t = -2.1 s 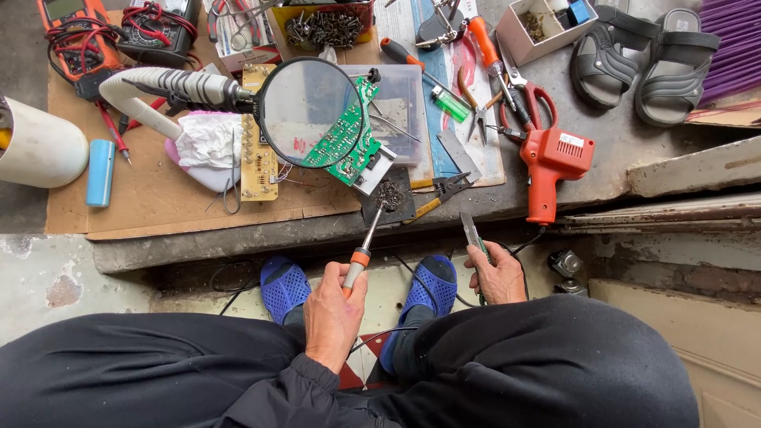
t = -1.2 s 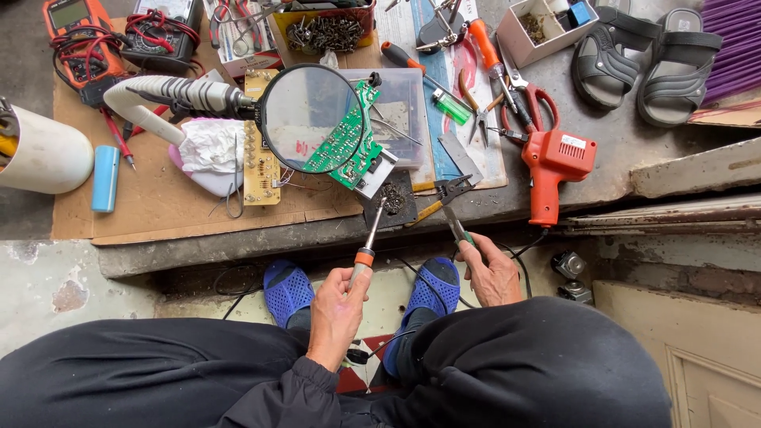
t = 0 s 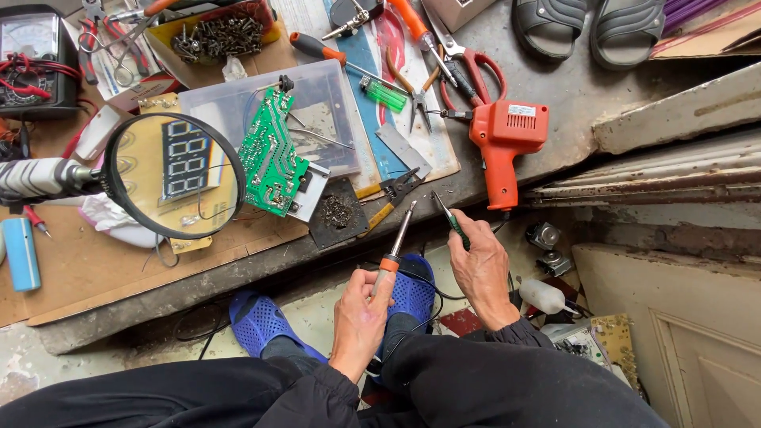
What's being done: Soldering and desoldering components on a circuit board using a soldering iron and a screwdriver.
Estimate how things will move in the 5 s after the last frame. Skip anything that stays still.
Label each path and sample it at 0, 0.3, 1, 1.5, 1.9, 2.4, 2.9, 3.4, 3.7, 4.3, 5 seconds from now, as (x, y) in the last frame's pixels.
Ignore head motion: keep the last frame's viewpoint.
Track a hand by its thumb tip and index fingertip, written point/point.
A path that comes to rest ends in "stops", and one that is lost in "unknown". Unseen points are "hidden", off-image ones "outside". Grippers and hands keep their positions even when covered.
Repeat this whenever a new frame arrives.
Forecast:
green-handled utility knife: (455, 225) (448, 230) (445, 228) (458, 219) (455, 219) (455, 219) (456, 220) (452, 221) (448, 223) (443, 222) (439, 223)
right hand: (458, 235)/(451, 211) (448, 239)/(444, 215) (449, 242)/(442, 214) (446, 215)/(446, 237) (448, 220)/(455, 233) (449, 219)/(457, 231) (446, 221)/(457, 232) (444, 223)/(452, 232) (441, 225)/(450, 227) (435, 220)/(444, 232) (430, 225)/(439, 236)

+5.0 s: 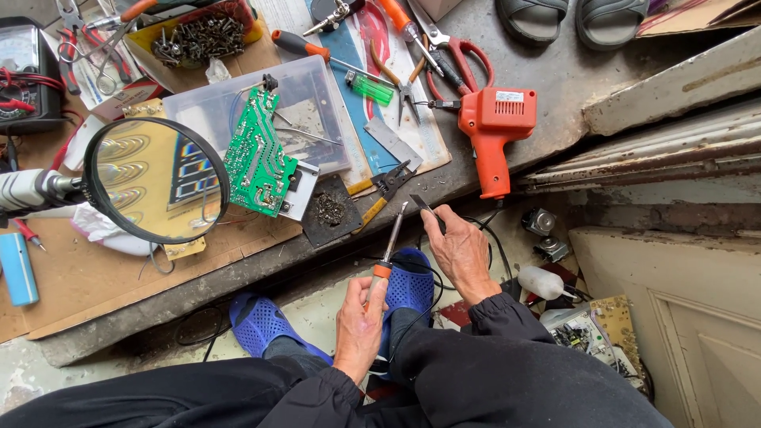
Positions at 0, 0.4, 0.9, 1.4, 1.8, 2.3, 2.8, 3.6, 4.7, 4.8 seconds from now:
right hand: (424, 217)/(434, 228) (422, 216)/(436, 227) (420, 219)/(432, 229) (435, 205)/(445, 221) (422, 224)/(435, 233) stops

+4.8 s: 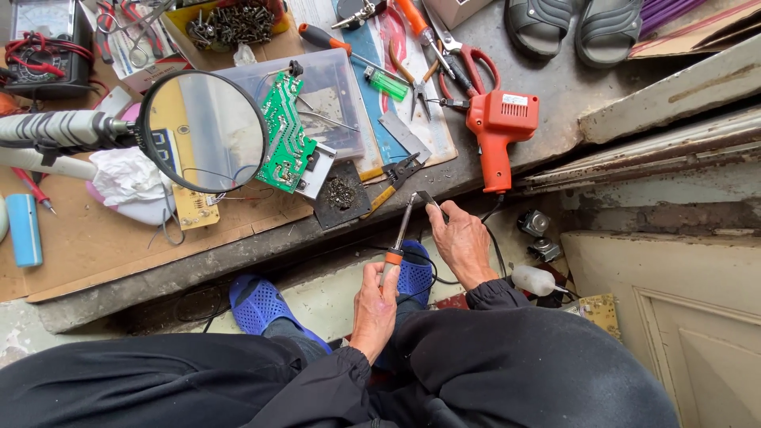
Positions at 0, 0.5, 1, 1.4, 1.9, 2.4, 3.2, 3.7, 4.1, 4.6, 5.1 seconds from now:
green-handled utility knife: (439, 209) (437, 211) (439, 212) (439, 214) (439, 213) (440, 212) (444, 203) (434, 211) (444, 206) (437, 210) (451, 199)
left hand: (395, 270)/(391, 274) (395, 269)/(393, 274) (393, 270)/(393, 275) (395, 271)/(396, 276) (394, 270)/(396, 277) (393, 270)/(396, 278) (381, 259)/(403, 270) (377, 259)/(399, 268) (382, 257)/(397, 275) (372, 248)/(390, 265) (372, 248)/(389, 267)
right hand: (430, 209)/(441, 222) (428, 211)/(441, 226) (429, 213)/(442, 226) (429, 213)/(442, 225) (429, 211)/(444, 225) (430, 210)/(443, 227) (434, 202)/(447, 220) (424, 208)/(435, 226) (434, 202)/(450, 225) (431, 207)/(436, 222) (444, 193)/(447, 212)

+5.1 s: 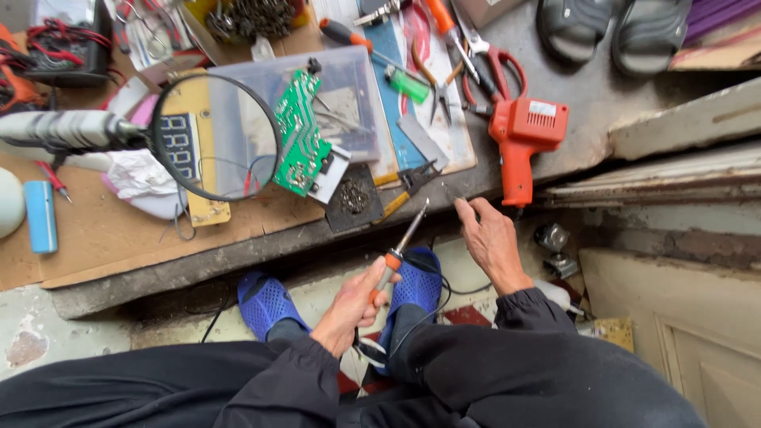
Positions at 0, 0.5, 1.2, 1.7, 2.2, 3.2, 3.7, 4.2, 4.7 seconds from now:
orange and grey soldering iron: (392, 262) (421, 204) (595, 28) outside outside (421, 210) stops
green-handled utility knife: (467, 208) (454, 136) stops
left hand: (384, 257)/(400, 276) (422, 218)/(435, 208) (604, 30)/(604, 72) (344, 243)/(334, 237) (340, 228)/(325, 227) (351, 251)/(327, 226) stops
right hand: (460, 203)/(462, 222) (513, 182)/(505, 172) (562, 85)/(606, 30) outside outside (443, 213)/(444, 199) stops

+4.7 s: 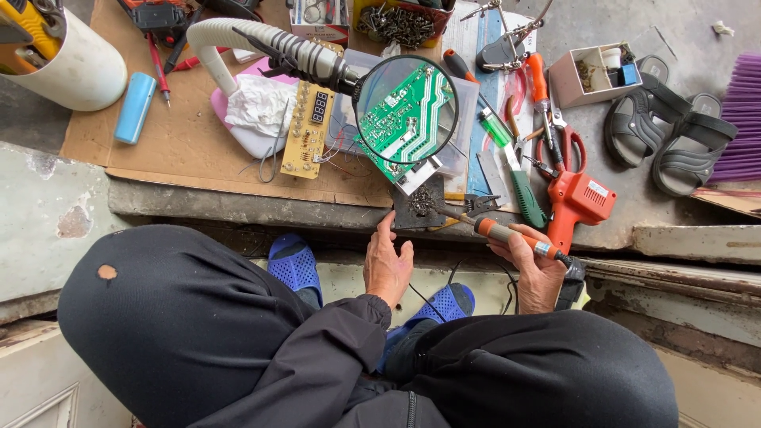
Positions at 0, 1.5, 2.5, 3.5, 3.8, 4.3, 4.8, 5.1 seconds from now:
orange and grey soldering iron: (489, 228) (483, 221) (495, 226) (564, 251) (578, 250) (560, 253) (561, 255) (582, 234)
square metal plate with solder scraps: (419, 202) (419, 202) (419, 202) (503, 199) (573, 183) stops
left hand: (407, 246)/(392, 215) (409, 249)/(393, 216) (420, 253)/(401, 220) (469, 228)/(459, 220) (475, 266)/(469, 260) (472, 299)/(471, 296) (507, 288)/(496, 278) (575, 249)/(583, 258)
right hand: (512, 236)/(514, 226) (500, 231)/(505, 216) (510, 239)/(515, 226) (588, 274)/(591, 263) (606, 272)/(598, 265) (589, 275)/(578, 270) (589, 280)/(574, 268) (579, 269)/(594, 248)

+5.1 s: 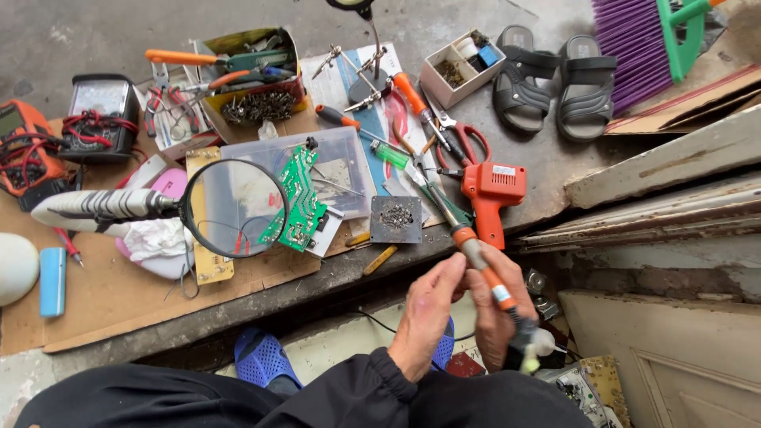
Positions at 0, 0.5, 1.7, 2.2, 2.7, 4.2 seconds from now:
orange and grey soldering iron: (466, 240) (395, 246) (367, 287) (380, 296) (394, 287) (393, 288)
green-handled utility knife: (436, 199) (436, 199) (430, 267) (462, 232) (463, 264) (453, 268)
left hand: (462, 259)/(482, 261) (387, 257)/(405, 266) (350, 295)/(376, 297) (375, 309)/(375, 316) (392, 305)/(382, 303) (391, 309)/(380, 303)
right hand: (475, 277)/(483, 250) (405, 298)/(392, 274) (433, 272)/(430, 271) (468, 242)/(460, 246) (472, 269)/(464, 261) (464, 269)/(451, 266)

